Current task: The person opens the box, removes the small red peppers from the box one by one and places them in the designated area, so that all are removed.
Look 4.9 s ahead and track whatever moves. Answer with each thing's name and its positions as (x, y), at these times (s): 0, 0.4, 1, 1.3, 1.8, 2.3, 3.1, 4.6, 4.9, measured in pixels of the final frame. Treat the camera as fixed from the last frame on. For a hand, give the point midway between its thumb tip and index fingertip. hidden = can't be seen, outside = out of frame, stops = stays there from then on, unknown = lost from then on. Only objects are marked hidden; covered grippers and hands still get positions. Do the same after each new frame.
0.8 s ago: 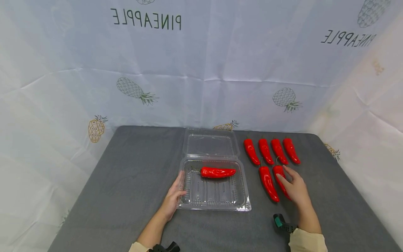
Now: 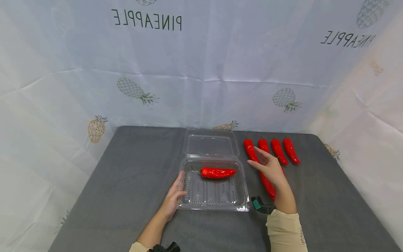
small red pepper: (217, 173) (217, 173) (217, 173) (216, 173) (214, 175) (212, 176) (212, 179) (236, 172) (247, 173)
right hand: (253, 155) (234, 158) (215, 167) (213, 171) (213, 175) (211, 177) (210, 176) (236, 170) (248, 170)

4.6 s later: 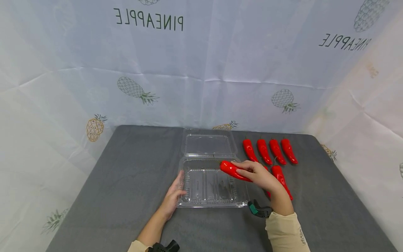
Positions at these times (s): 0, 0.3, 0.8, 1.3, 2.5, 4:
small red pepper: (236, 172) (247, 172) (265, 172) (276, 174) (296, 181) hidden
right hand: (235, 169) (248, 169) (269, 167) (279, 170) (303, 178) unknown

